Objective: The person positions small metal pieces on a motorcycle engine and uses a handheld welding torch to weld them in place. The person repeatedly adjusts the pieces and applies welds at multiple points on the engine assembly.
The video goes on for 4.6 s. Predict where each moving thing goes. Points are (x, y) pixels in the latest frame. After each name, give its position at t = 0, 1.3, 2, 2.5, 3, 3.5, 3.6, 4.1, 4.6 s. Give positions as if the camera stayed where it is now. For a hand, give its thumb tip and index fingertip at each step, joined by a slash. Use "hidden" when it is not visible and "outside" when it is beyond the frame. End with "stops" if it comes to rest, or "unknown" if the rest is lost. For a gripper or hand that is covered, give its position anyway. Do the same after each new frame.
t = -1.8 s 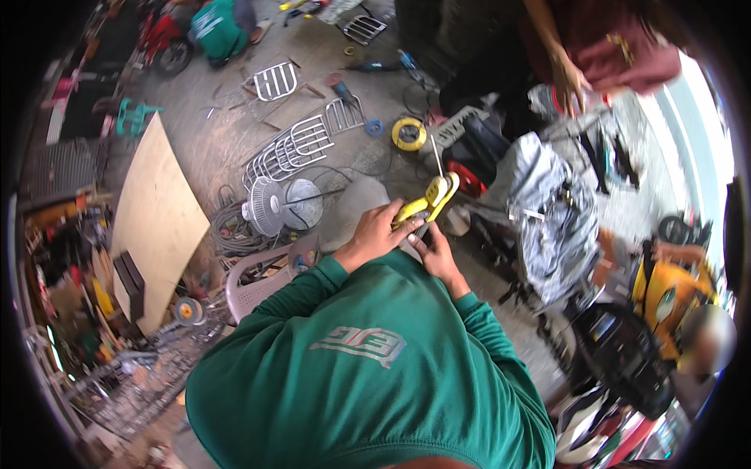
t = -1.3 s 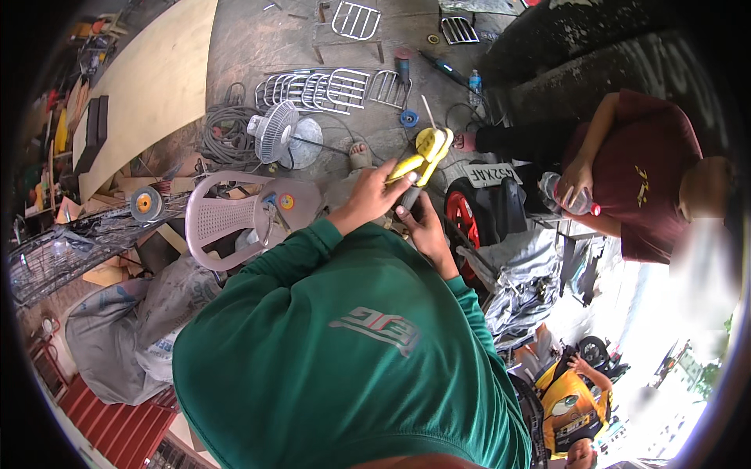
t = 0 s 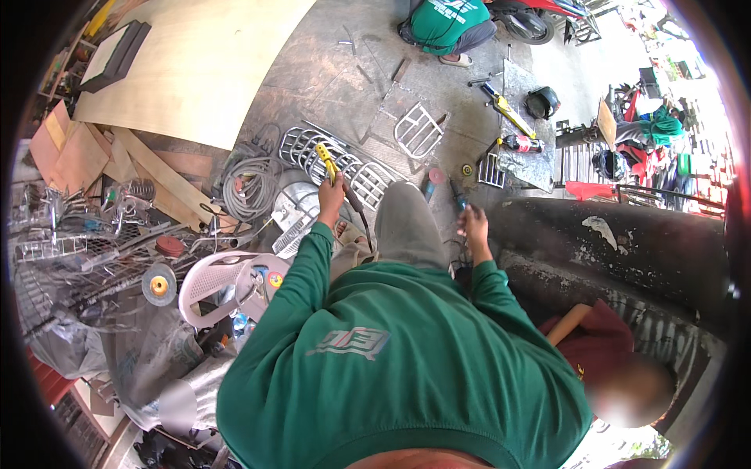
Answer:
yellow welding electrode holder: (327, 163) (328, 157) (331, 164) (323, 198) (342, 209) (408, 255) (410, 267) (390, 308) (375, 332)
flat gray handheld welding shield: hidden hidden (443, 44) (533, 172) (428, 261) (419, 437) (408, 449) (404, 442) (401, 445)
left hand: (340, 172)/(344, 186) (335, 154)/(339, 160) (337, 174)/(336, 184) (331, 214)/(326, 216) (341, 222)/(331, 233) (401, 264)/(385, 259) (399, 275)/(384, 269) (378, 315)/(367, 306) (363, 341)/(353, 335)
right hand: (466, 206)/(467, 204) (346, 52)/(346, 51) (439, 52)/(435, 52) (513, 147)/(501, 146) (418, 265)/(414, 256) (429, 431)/(423, 427) (416, 446)/(412, 442) (411, 437)/(412, 437) (403, 439)/(405, 443)

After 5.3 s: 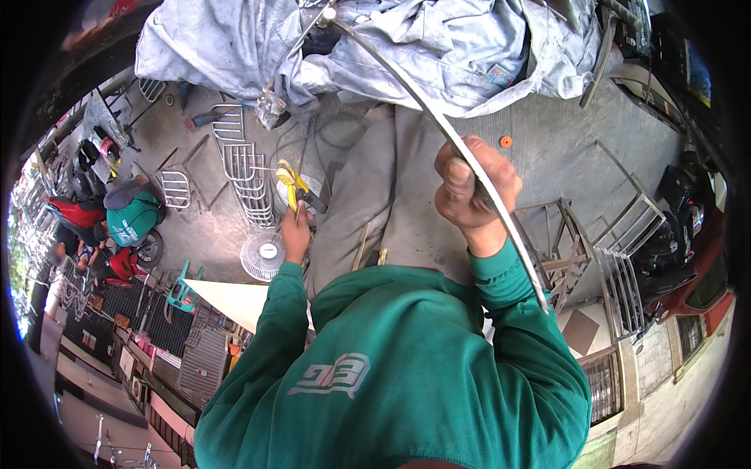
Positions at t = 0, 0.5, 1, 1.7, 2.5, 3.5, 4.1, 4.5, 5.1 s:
yellow welding electrode holder: (292, 185) (290, 181) (288, 181) (289, 179) (289, 175) (291, 177) (296, 173) (314, 182) (322, 181)
flat gray handheld welding shield: (460, 147) (466, 151) (493, 145) (539, 121) (539, 106) (540, 107) (553, 111) (450, 4) (450, 7)
left hand: (302, 203)/(305, 212) (300, 198)/(303, 209) (299, 198)/(303, 210) (298, 195)/(302, 206) (299, 192)/(302, 203) (300, 192)/(304, 203) (306, 192)/(308, 199) (325, 195)/(329, 205) (333, 195)/(336, 203)
right hand: (436, 163)/(460, 152) (455, 174)/(457, 161) (449, 161)/(464, 150) (517, 114)/(510, 114) (520, 99)/(509, 103) (523, 93)/(501, 114) (547, 106)/(526, 123) outside outside

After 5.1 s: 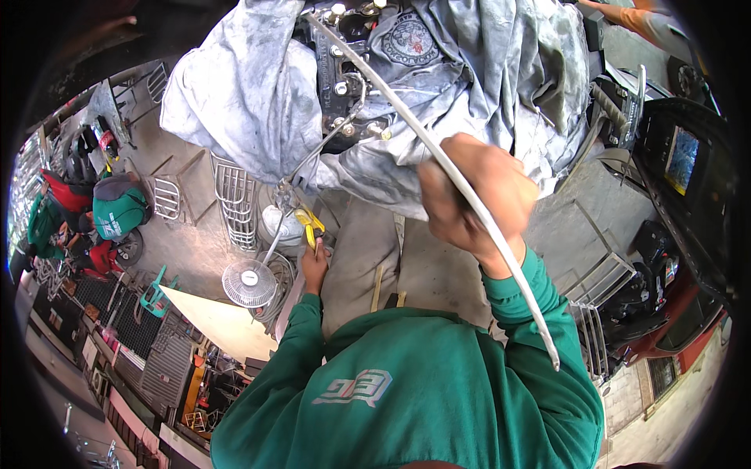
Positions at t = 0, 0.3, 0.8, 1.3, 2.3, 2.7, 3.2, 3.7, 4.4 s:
flat gray handheld welding shield: (453, 174) (488, 166) (500, 144) (503, 144) (506, 152) (519, 142) (481, 162) (478, 168) (550, 197)
right hand: (409, 146)/(428, 147) (432, 139)/(454, 149) (445, 117)/(451, 128) (457, 128)/(464, 139) (464, 128)/(465, 140) (479, 121)/(474, 137) (428, 137)/(450, 148) (427, 143)/(452, 154) (544, 236)/(548, 221)

